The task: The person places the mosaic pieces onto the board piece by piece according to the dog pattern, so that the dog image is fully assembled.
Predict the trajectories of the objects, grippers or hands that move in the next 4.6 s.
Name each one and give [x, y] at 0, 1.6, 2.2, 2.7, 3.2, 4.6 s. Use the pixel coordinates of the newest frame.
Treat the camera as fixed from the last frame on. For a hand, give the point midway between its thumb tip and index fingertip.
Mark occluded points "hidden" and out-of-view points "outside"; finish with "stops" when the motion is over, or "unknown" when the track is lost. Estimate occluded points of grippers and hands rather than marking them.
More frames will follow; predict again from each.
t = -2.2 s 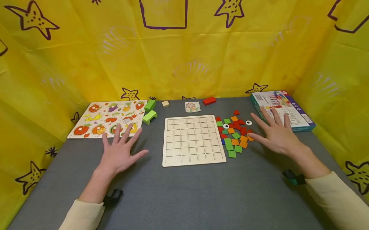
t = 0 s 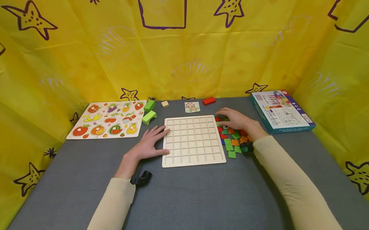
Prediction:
red quarter-circle mosaic tile: [218, 119] [219, 119] [208, 114] [192, 116] [181, 120] [176, 122]
right hand: [215, 119] [217, 117] [206, 112] [191, 113] [178, 118] [174, 122]

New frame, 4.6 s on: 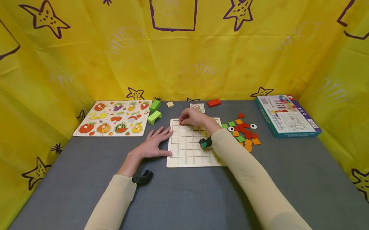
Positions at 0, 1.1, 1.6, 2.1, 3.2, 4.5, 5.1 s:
orange square mosaic tile: [239, 121] hidden hidden [238, 121] [214, 118] [189, 121] [188, 123]
right hand: [179, 122] [223, 115] [233, 117] [237, 120] [211, 115] [186, 120] [187, 121]

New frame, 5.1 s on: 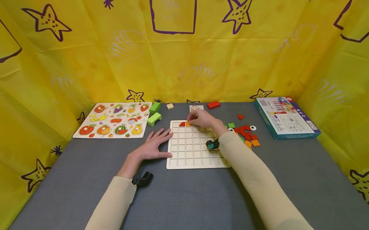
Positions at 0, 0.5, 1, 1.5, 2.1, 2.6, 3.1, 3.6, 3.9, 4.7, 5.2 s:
red quarter-circle mosaic tile: [240, 117] [240, 117] [240, 117] [240, 117] [240, 117] [239, 116] [238, 114] [230, 112] [223, 112] [198, 120] [194, 123]
right hand: [187, 123] [200, 115] [218, 112] [234, 112] [239, 117] [236, 117] [237, 115] [229, 113] [221, 114] [196, 119] [192, 123]

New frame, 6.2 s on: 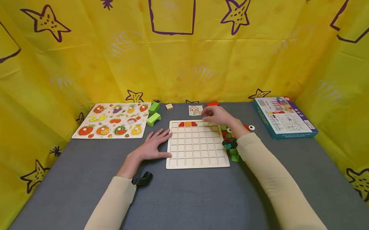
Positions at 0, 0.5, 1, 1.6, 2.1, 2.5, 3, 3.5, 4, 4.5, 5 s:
red quarter-circle mosaic tile: hidden hidden hidden [240, 128] [238, 126] [220, 122] [195, 124] [182, 128] [175, 129] stops
right hand: [201, 118] [223, 118] [234, 126] [238, 129] [236, 127] [218, 123] [194, 124] [179, 127] [172, 128] [171, 130] [175, 126]

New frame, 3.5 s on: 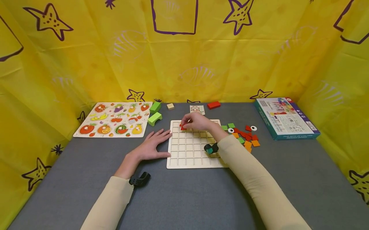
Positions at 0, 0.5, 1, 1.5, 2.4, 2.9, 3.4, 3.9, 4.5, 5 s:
red quarter-circle mosaic tile: [183, 128] [177, 129] stops
green square mosaic tile: [231, 125] [231, 125] [231, 125] [231, 125] [231, 125] [231, 125] [230, 125] [231, 123] [208, 124] [188, 129]
right hand: [180, 127] [173, 127] [172, 129] [176, 126] [214, 122] [226, 122] [230, 125] [229, 121] [206, 123] [184, 127]

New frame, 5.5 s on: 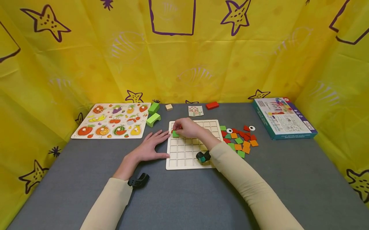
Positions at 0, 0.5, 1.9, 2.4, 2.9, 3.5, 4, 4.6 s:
right hand: [172, 132] [170, 135] [210, 127] [225, 128] [232, 130] [230, 133] [223, 127] [225, 128]

